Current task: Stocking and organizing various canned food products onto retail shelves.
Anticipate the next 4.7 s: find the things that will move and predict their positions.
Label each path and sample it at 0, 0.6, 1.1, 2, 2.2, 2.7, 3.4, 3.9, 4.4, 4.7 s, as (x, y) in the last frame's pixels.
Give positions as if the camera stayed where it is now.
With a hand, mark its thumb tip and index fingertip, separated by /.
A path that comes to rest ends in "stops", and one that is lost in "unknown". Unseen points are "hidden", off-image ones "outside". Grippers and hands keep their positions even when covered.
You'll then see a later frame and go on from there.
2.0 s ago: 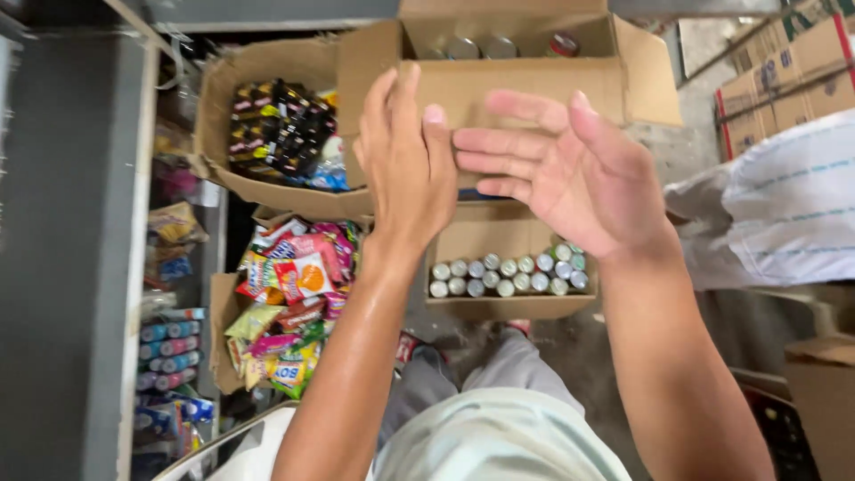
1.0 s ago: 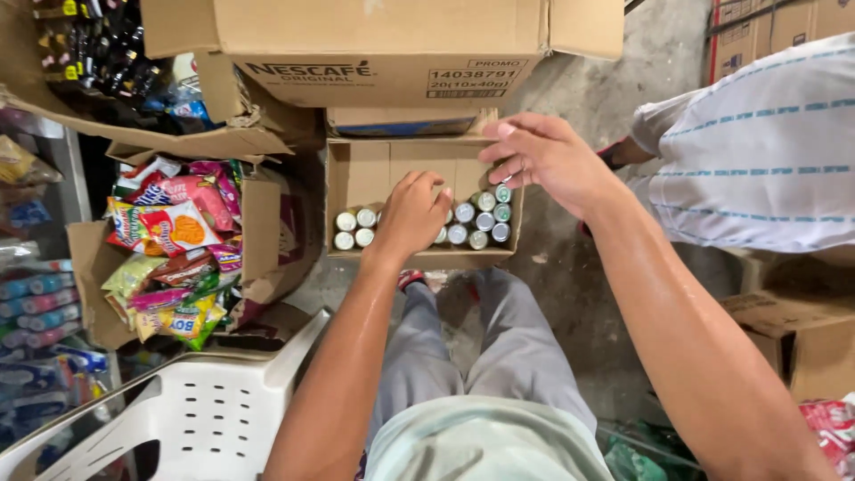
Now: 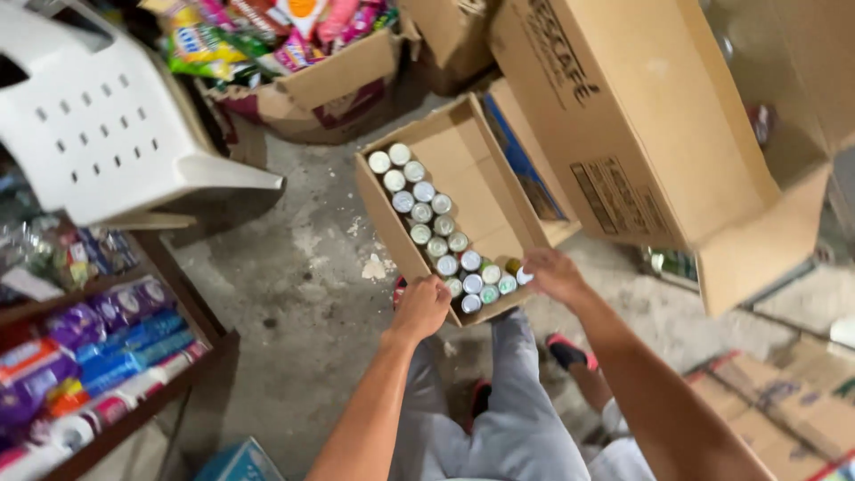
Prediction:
gold Uni-Pak peas can: (520, 273) (520, 273) (510, 277) (494, 266) (491, 259) (488, 254) (484, 225) (564, 290) hidden hidden
white Century Tuna can: (506, 283) (506, 283) (506, 283) hidden hidden hidden (473, 249) (433, 321) outside outside
left hand: (447, 287)/(445, 289) (468, 298)/(449, 279) (489, 300)/(480, 281) (487, 279)/(486, 265) (497, 284)/(489, 274) (506, 287)/(490, 268) (488, 260)/(471, 252) (389, 315)/(441, 260) outside/(89, 453) outside
right hand: (526, 259)/(523, 253) (514, 249)/(515, 230) (514, 281)/(513, 258) (497, 278)/(492, 260) (494, 268)/(490, 253) (492, 266)/(486, 247) (487, 233)/(493, 205) (557, 184)/(479, 192) (294, 355)/(162, 384) outside

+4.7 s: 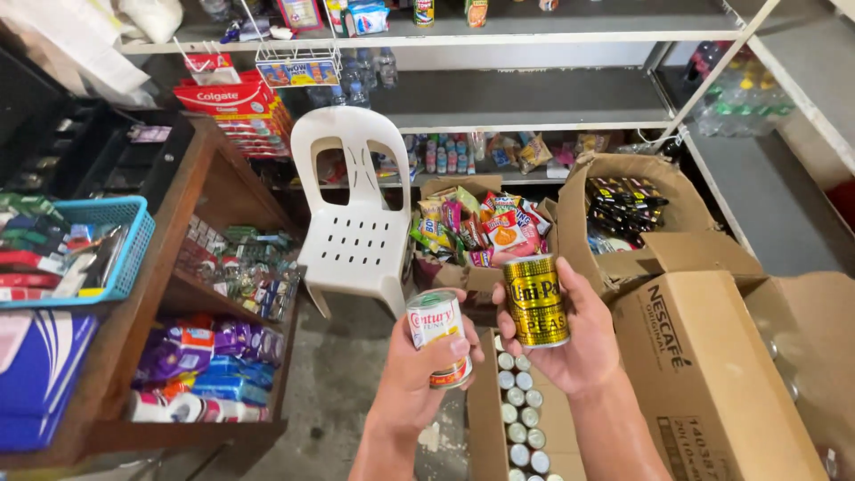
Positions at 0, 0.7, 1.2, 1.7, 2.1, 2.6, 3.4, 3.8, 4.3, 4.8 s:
gold Uni-Pak peas can: (537, 302) (428, 152) outside outside outside outside outside outside outside outside
white Century Tuna can: (440, 339) (329, 202) outside outside outside outside outside outside stops
left hand: (460, 343)/(461, 297) (337, 203)/(359, 170) outside outside outside outside outside outside stops
right hand: (564, 265)/(502, 262) (501, 128)/(433, 129) outside outside outside outside outside outside outside outside

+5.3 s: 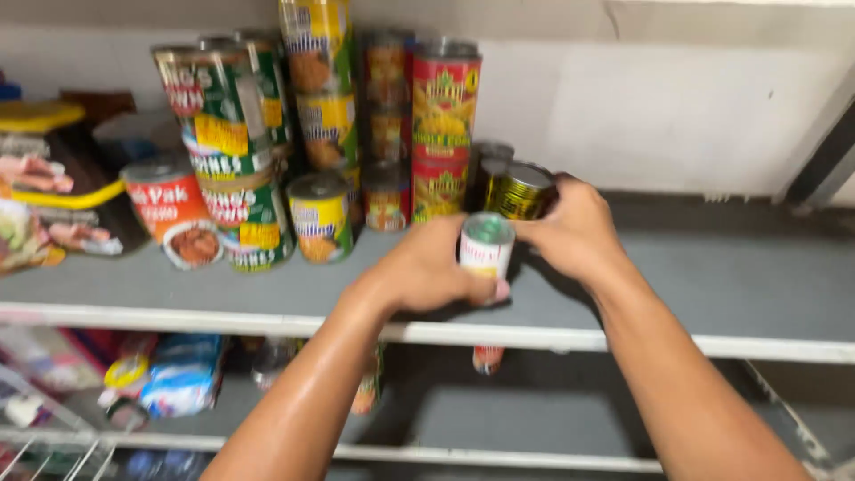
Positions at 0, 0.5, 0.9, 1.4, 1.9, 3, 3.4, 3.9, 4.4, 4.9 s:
gold Uni-Pak peas can: (517, 194) (484, 133) (472, 150) (469, 155) stops
white Century Tuna can: (485, 253) (465, 267) (464, 264) (485, 181) (479, 196) (514, 236) (524, 260) (527, 251) stops
gold Uni-Pak peas can: (492, 174) (492, 174) (492, 174) hidden hidden (495, 151) (512, 133) (519, 117) (514, 108) (488, 99)
left hand: (502, 290)/(494, 248) (484, 304)/(467, 282) (477, 297)/(467, 277) (506, 216)/(488, 208) (500, 202)/(491, 210) (521, 255)/(498, 229) (525, 287)/(493, 264) (534, 276)/(499, 267) (525, 288)/(500, 273) (528, 278)/(501, 270)
right hand: (506, 224)/(532, 198) (477, 141)/(484, 128) (467, 164)/(489, 145) (486, 156)/(470, 162) (506, 153)/(503, 172) (498, 146)/(488, 134) (516, 123)/(516, 120) (519, 112)/(528, 106) (512, 106)/(527, 98) (484, 92)/(495, 83)

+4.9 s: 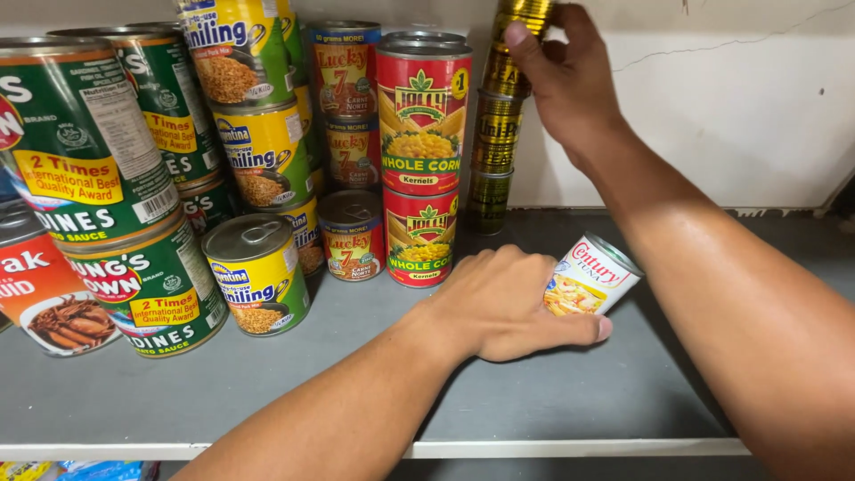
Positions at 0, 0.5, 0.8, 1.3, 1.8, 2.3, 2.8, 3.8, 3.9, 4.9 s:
white Century Tuna can: (589, 281) (563, 232) (570, 259) (569, 258) (566, 259) (568, 258) (566, 258) (550, 237) (531, 214) (466, 152)
gold Uni-Pak peas can: (516, 44) (517, 49) (509, 44) (498, 44) (526, 45) (506, 47) (492, 44) (505, 47) (506, 48) (495, 56)
left hand: (605, 333)/(545, 308) (593, 271)/(557, 268) (593, 299)/(526, 287) (593, 300)/(530, 293) (590, 302)/(531, 287) (588, 302)/(528, 290) (591, 301)/(530, 289) (577, 267)/(525, 241) (564, 239)/(501, 223) (517, 184)/(442, 139)
right hand: (512, 30)/(524, 21) (495, 89)/(510, 80) (489, 82)/(508, 90) (483, 72)/(495, 73) (502, 86)/(529, 74) (489, 84)/(520, 76) (476, 81)/(493, 80) (479, 102)/(509, 106) (478, 100)/(511, 99) (468, 135)/(506, 92)

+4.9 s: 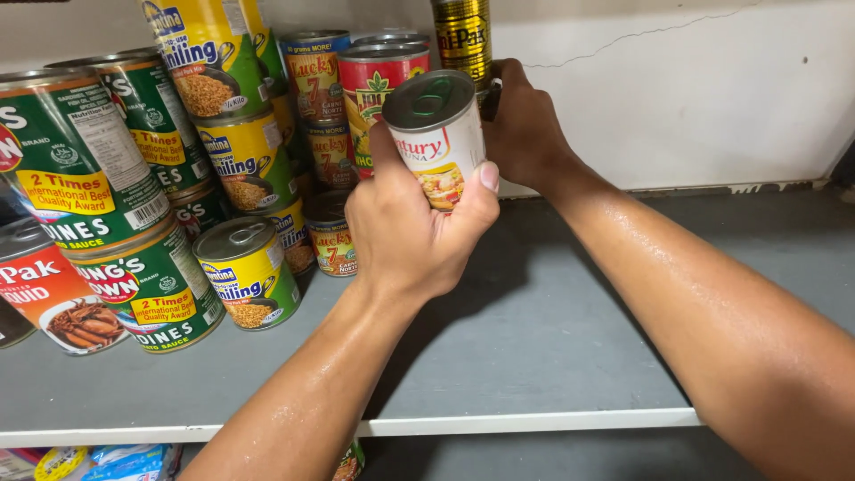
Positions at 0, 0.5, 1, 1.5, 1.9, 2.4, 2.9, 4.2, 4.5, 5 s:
white Century Tuna can: (438, 140) (449, 152) (444, 150) (430, 143) (433, 140) (429, 143) (429, 149) (434, 157) (444, 164) (528, 213)
gold Uni-Pak peas can: (462, 37) (454, 36) (469, 46) (476, 55) (476, 55) (476, 55) (476, 55) (478, 75) (474, 77) (463, 110)
left hand: (492, 171)/(415, 128) (497, 183)/(431, 150) (493, 178)/(427, 147) (486, 169)/(417, 135) (487, 169)/(413, 135) (483, 169)/(406, 137) (485, 177)/(408, 136) (487, 184)/(415, 145) (491, 194)/(427, 149) (557, 254)/(488, 173)
right hand: (452, 121)/(490, 73) (438, 93)/(476, 75) (454, 103)/(479, 103) (462, 167)/(491, 158) (468, 176)/(491, 171) (461, 173)/(487, 171) (469, 100)/(514, 99) (468, 93)/(480, 107) (463, 91)/(483, 112) (535, 267)/(489, 184)

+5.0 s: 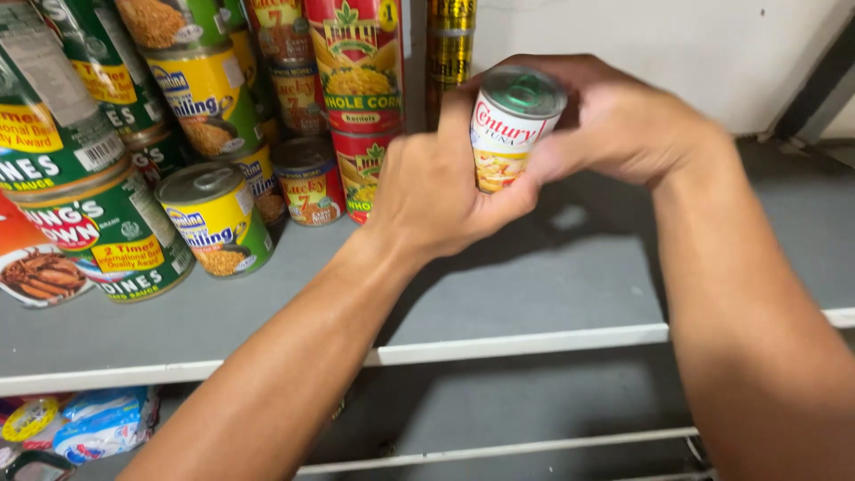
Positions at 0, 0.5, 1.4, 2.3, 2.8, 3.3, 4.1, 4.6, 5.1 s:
white Century Tuna can: (512, 130) outside (711, 436) (695, 358) (672, 264) (662, 246) (675, 272) stops
white and red Century Tuna can: hidden hidden (672, 321) (672, 321) (672, 321) (672, 321) (670, 310) (718, 263) (678, 247)
left hand: (538, 173)/(475, 93) outside/(595, 365) (696, 444)/(667, 380) (655, 348)/(652, 318) (635, 253)/(624, 252) (622, 245)/(614, 248) (661, 312)/(630, 281) (652, 257)/(639, 223) (651, 269)/(627, 231)
right hand: (517, 174)/(475, 101) outside/(631, 336) (689, 415)/(682, 380) (660, 355)/(690, 325) (647, 257)/(668, 239) (639, 253)/(663, 232) (656, 316)/(657, 283) (731, 225)/(725, 226) (662, 228)/(662, 216)

